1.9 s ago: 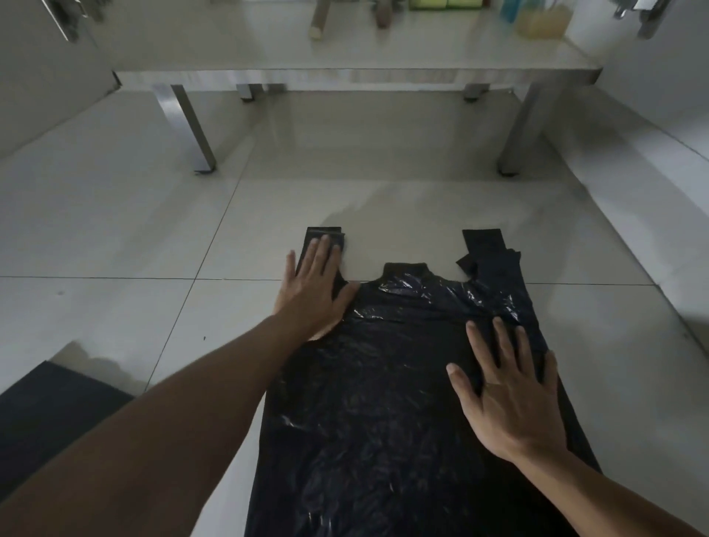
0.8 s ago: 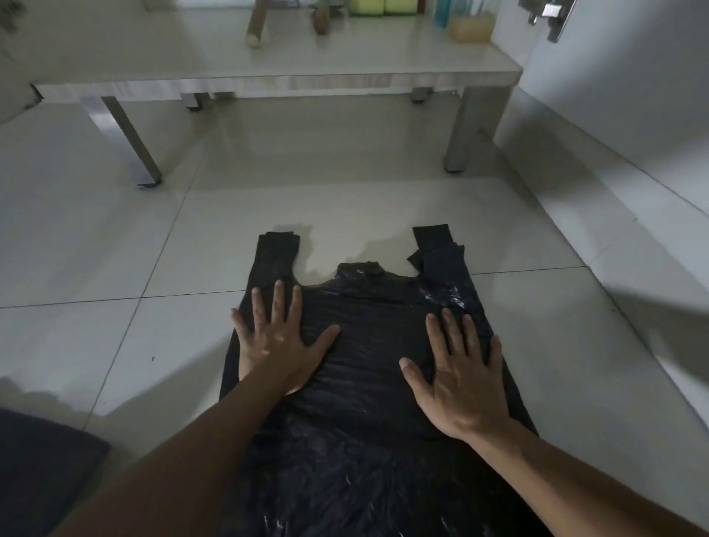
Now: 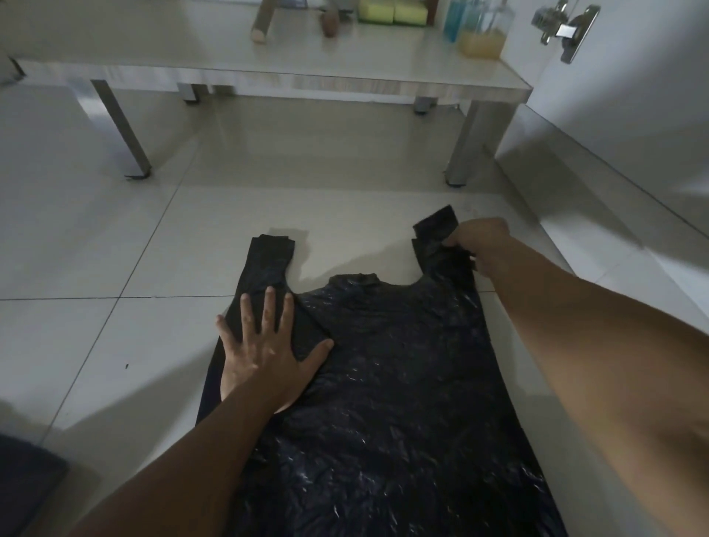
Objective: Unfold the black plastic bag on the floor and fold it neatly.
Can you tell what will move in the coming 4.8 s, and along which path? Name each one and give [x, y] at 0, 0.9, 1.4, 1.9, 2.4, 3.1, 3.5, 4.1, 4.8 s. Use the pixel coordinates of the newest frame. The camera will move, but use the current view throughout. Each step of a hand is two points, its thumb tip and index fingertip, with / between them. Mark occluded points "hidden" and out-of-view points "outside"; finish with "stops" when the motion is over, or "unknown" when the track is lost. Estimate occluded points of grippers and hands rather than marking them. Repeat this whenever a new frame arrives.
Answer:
black plastic bag: [377, 443] [372, 442] [368, 448] [373, 462] [381, 472] [377, 474] [380, 481] [377, 475] [377, 475]
left hand: [329, 338]/[286, 288] [325, 333]/[282, 288] [322, 330]/[273, 288] [311, 379]/[283, 321] [326, 499]/[293, 406] outside outside outside outside
right hand: [444, 243]/[450, 235] [408, 315]/[442, 281] [406, 339]/[435, 294] [409, 355]/[438, 310] [423, 449]/[443, 382] outside outside outside outside

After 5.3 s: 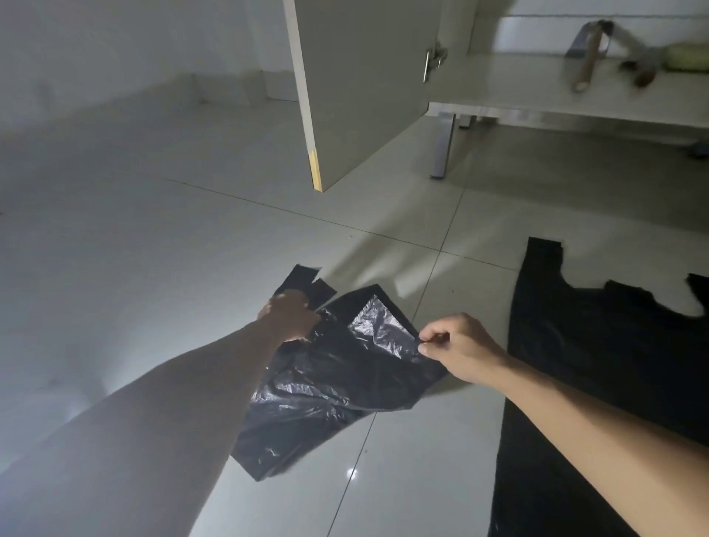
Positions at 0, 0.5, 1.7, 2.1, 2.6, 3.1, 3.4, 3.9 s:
black plastic bag: [332, 371] [358, 358] [554, 329] [657, 328] outside outside outside [662, 423]
left hand: [314, 316]/[306, 306] [288, 296]/[284, 288] [491, 362]/[453, 421] [654, 394]/outside outside [691, 222]/outside [684, 269]/[680, 225] [543, 428]/[520, 408]
right hand: [422, 346]/[422, 347] [499, 376]/[487, 382] [698, 265]/[684, 229] outside outside outside outside outside

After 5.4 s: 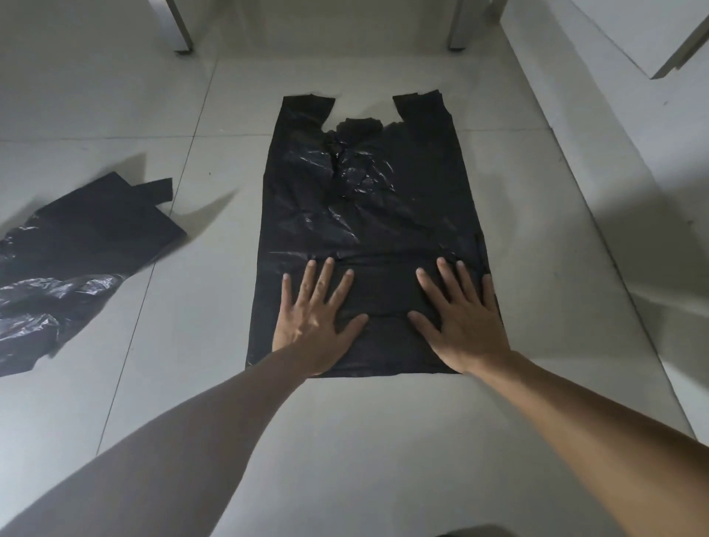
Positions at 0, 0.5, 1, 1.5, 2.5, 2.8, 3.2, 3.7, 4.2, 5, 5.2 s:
left hand: [365, 311]/[349, 267] [361, 311]/[340, 265] [362, 295]/[348, 253] [352, 276]/[333, 234] [347, 221]/[321, 185] [341, 212]/[320, 179] [339, 196]/[322, 165] [330, 192]/[310, 162] [334, 161]/[308, 133] [336, 157]/[301, 131] [335, 157]/[302, 131]
right hand: [415, 309]/[422, 268] [415, 295]/[430, 256] [405, 285]/[423, 244] [395, 274]/[411, 236] [399, 220]/[419, 187] [398, 205]/[416, 178] [396, 206]/[414, 178] [401, 164]/[419, 142] [401, 163]/[417, 140] [405, 119]/[425, 99] [413, 105]/[441, 79]

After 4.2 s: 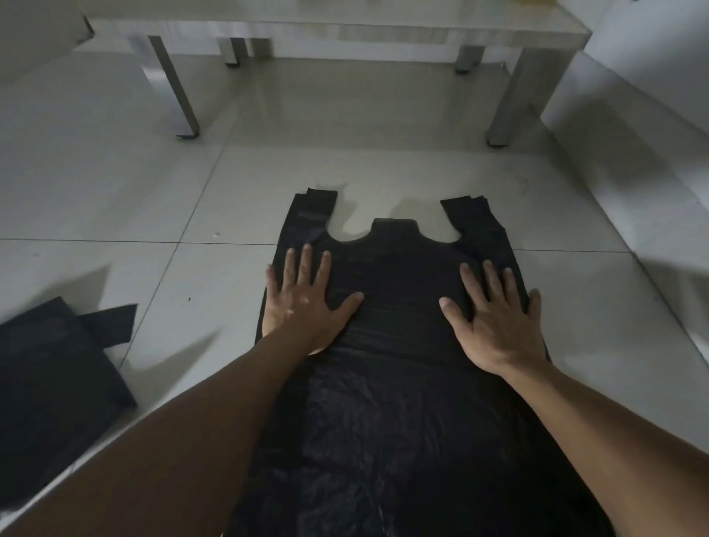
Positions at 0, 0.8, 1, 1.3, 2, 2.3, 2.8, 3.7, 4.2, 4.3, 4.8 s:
black plastic bag: [399, 393] [403, 386] [404, 385] [399, 389] [401, 415] [409, 426] [395, 411] stops
black plastic bag: [44, 393] [44, 393] [44, 393] [44, 393] [44, 393] [44, 393] [44, 393] [83, 406] [102, 275] [118, 267] [139, 290]
left hand: [357, 292]/[324, 248] [359, 288]/[315, 245] [359, 287]/[315, 244] [359, 291]/[316, 248] outside/[370, 438] outside/[366, 488] outside/[140, 463] outside outside outside outside
right hand: [446, 298]/[465, 263] [446, 232]/[469, 206] [461, 221]/[495, 190] [447, 301]/[470, 266] [476, 494]/[487, 418] outside/[498, 491] outside/[276, 405] [86, 444]/[108, 436] outside/[80, 193] outside/[105, 123] outside

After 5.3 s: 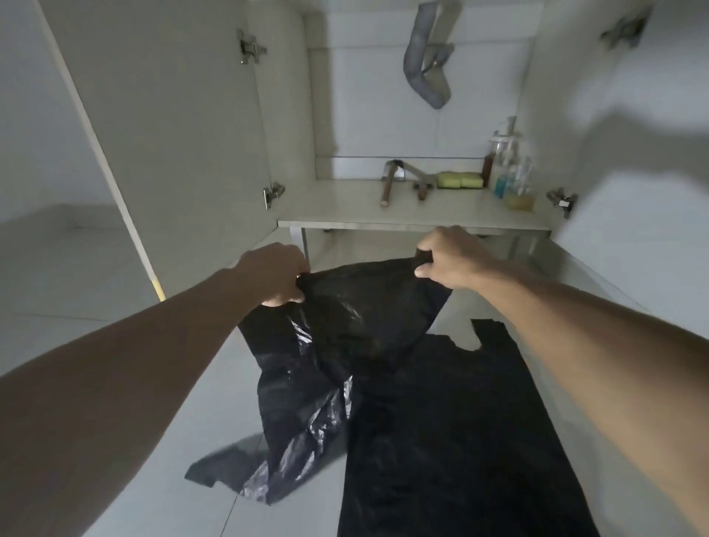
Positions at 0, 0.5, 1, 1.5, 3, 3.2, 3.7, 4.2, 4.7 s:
black plastic bag: [327, 360] [439, 245] [449, 407] [450, 452] [450, 455] [449, 450] [452, 455] [452, 467] [447, 468]
left hand: [302, 293]/[299, 280] [396, 212]/[405, 205] [391, 533]/[416, 516] outside outside/[438, 507] outside/[411, 495] outside/[457, 503] [427, 471]/[402, 427] [447, 530]/[410, 467]
right hand: [415, 271]/[431, 268] [669, 201]/[651, 188] outside outside outside/[489, 508] outside/[510, 509] outside/[514, 512] outside/[514, 510] [471, 516]/[467, 471]

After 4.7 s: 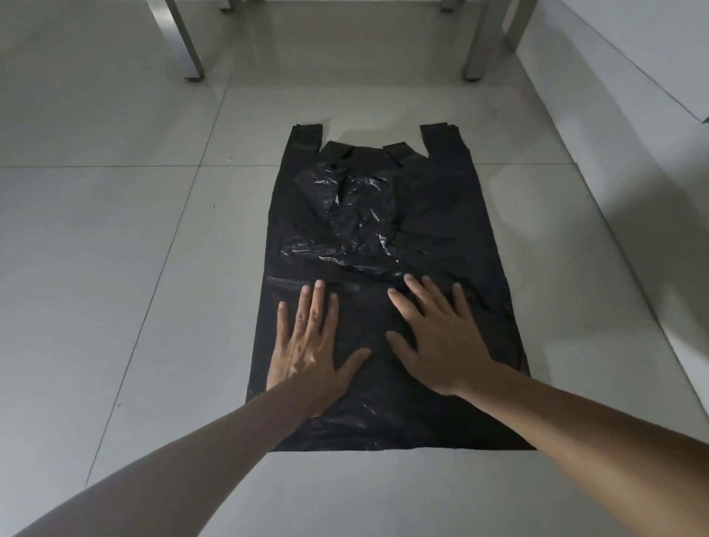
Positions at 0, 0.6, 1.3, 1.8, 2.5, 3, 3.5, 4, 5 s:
black plastic bag: [382, 288] [380, 285] [384, 291] [380, 284] [387, 273] [383, 260] [377, 245] [375, 248] [368, 236]
left hand: [365, 346]/[331, 294] [366, 345]/[326, 289] [383, 302]/[382, 257] [352, 256]/[329, 215] [355, 257]/[304, 216] [353, 227]/[347, 181] [353, 233]/[323, 203] [354, 237]/[321, 203] [353, 230]/[315, 202]
right hand: [391, 330]/[393, 291] [437, 322]/[458, 282] [400, 289]/[396, 251] [407, 275]/[412, 242] [417, 217]/[438, 193] [419, 216]/[439, 193] [437, 150]/[441, 154] [429, 129]/[436, 127] [325, 105]/[316, 106]

